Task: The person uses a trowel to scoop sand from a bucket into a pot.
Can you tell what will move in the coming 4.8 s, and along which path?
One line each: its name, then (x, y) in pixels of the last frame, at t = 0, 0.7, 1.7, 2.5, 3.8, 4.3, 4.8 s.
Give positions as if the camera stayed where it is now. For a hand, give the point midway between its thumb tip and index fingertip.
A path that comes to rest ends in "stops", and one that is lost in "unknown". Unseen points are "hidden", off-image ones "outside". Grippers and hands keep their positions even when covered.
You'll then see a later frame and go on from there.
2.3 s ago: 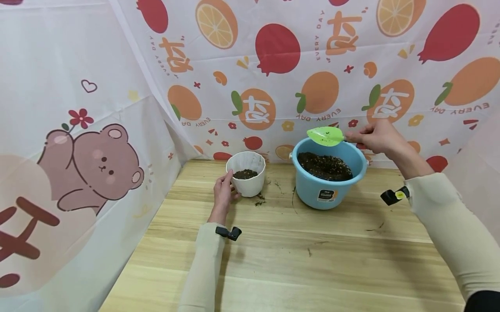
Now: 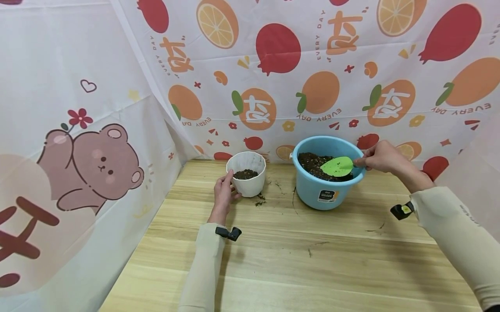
green garden trowel: (345, 166) (341, 166) (335, 165) (330, 164) (325, 167) stops
right hand: (346, 166) (343, 168) (334, 167) (329, 168) (321, 173) stops

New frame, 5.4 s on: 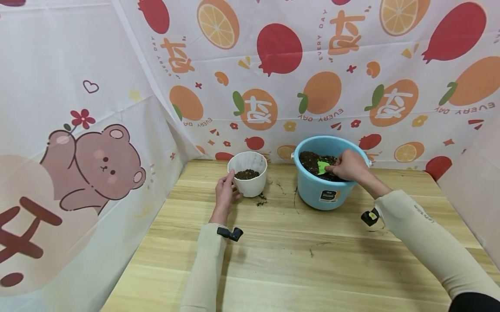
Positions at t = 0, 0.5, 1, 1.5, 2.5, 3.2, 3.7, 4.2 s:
green garden trowel: (326, 167) (326, 167) (326, 166) (326, 166) (331, 161) (335, 157) (337, 154) (335, 153)
right hand: (321, 172) (321, 173) (322, 172) (323, 171) (328, 168) (333, 164) (334, 161) (333, 159)

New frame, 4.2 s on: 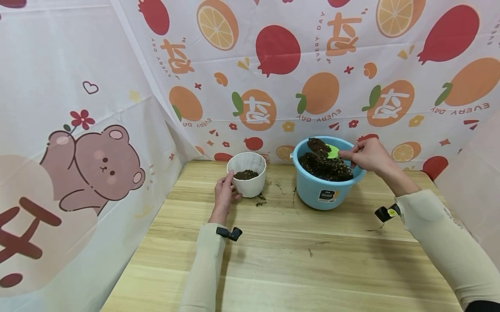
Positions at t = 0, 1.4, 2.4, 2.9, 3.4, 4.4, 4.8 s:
green garden trowel: (334, 153) (317, 145) (299, 148) (292, 149) (283, 150) (266, 155) (262, 159)
right hand: (331, 158) (316, 152) (296, 154) (288, 155) (279, 156) (264, 161) (261, 164)

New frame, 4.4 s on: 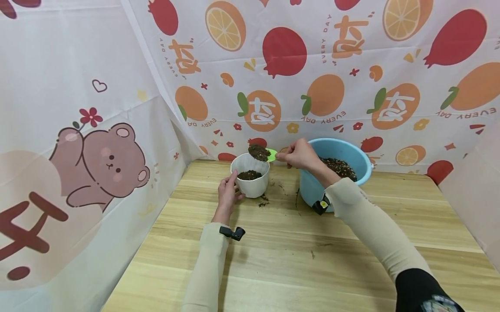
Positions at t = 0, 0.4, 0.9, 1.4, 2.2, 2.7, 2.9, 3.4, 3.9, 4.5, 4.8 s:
green garden trowel: (271, 155) (267, 160) (263, 164) (261, 167) stops
right hand: (268, 161) (266, 164) (260, 169) (256, 171) (255, 170) (256, 170) (256, 169) (259, 168) (257, 168) (257, 167) (258, 162)

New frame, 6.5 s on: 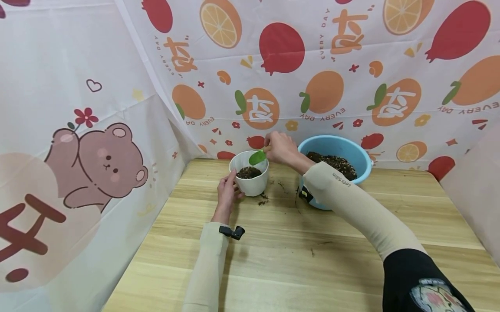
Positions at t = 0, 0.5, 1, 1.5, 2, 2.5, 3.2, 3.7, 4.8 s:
green garden trowel: (261, 155) (261, 153) (265, 151) (271, 146) (284, 142) (306, 137) (340, 137) (347, 143) (353, 149)
right hand: (254, 150) (257, 149) (261, 149) (269, 143) (284, 139) (308, 136) (342, 137) (349, 142) (356, 148)

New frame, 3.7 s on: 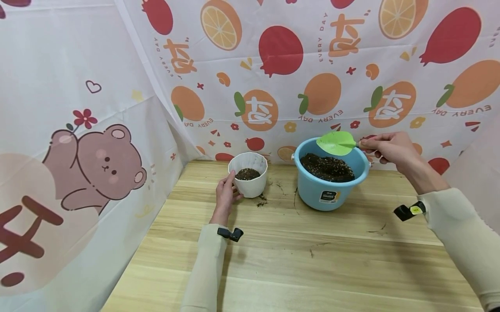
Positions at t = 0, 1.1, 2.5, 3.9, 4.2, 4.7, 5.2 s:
green garden trowel: (345, 144) (351, 151) (352, 155) stops
right hand: (347, 143) (354, 149) (354, 154) (352, 155) (354, 154) (354, 155) (351, 158)

